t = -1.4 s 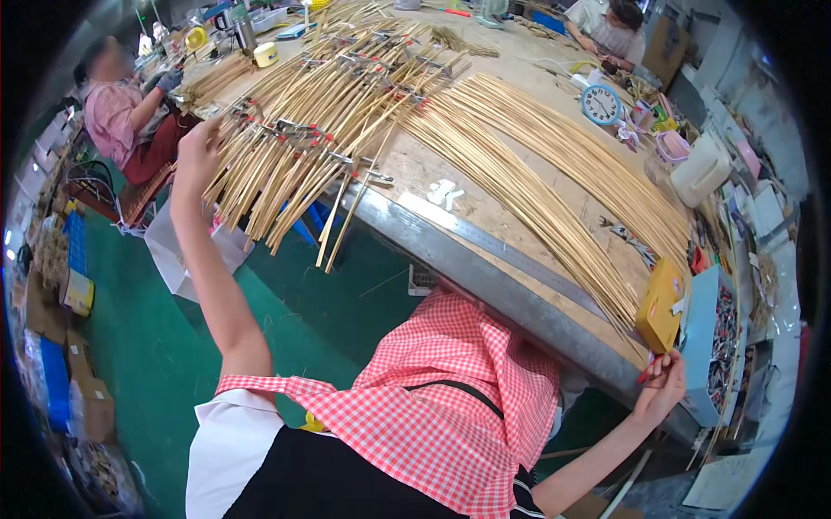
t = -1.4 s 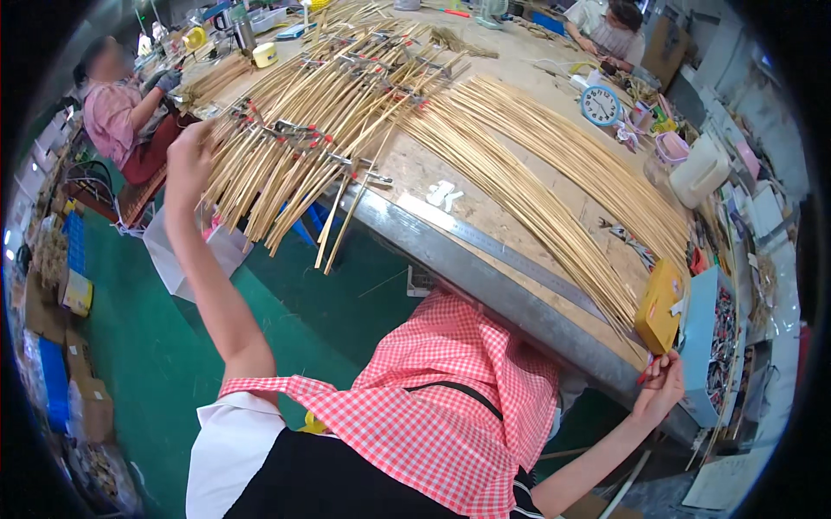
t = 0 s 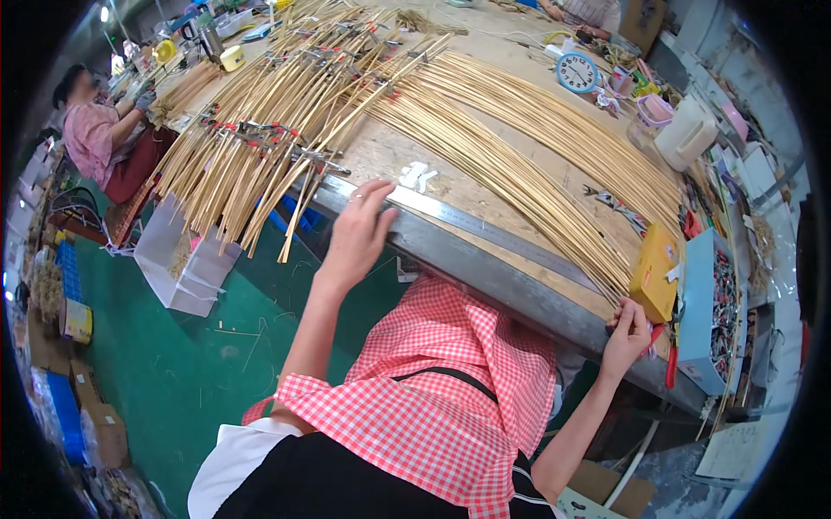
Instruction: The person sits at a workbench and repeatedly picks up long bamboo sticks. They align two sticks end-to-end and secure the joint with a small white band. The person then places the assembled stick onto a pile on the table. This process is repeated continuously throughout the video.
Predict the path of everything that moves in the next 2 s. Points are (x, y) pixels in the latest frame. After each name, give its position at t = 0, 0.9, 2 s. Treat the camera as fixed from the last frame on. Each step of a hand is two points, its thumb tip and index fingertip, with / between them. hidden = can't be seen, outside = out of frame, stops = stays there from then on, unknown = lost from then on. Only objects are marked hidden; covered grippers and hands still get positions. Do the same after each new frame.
left hand: (392, 211)/(391, 187) (423, 210)/(423, 193) (425, 208)/(425, 194)

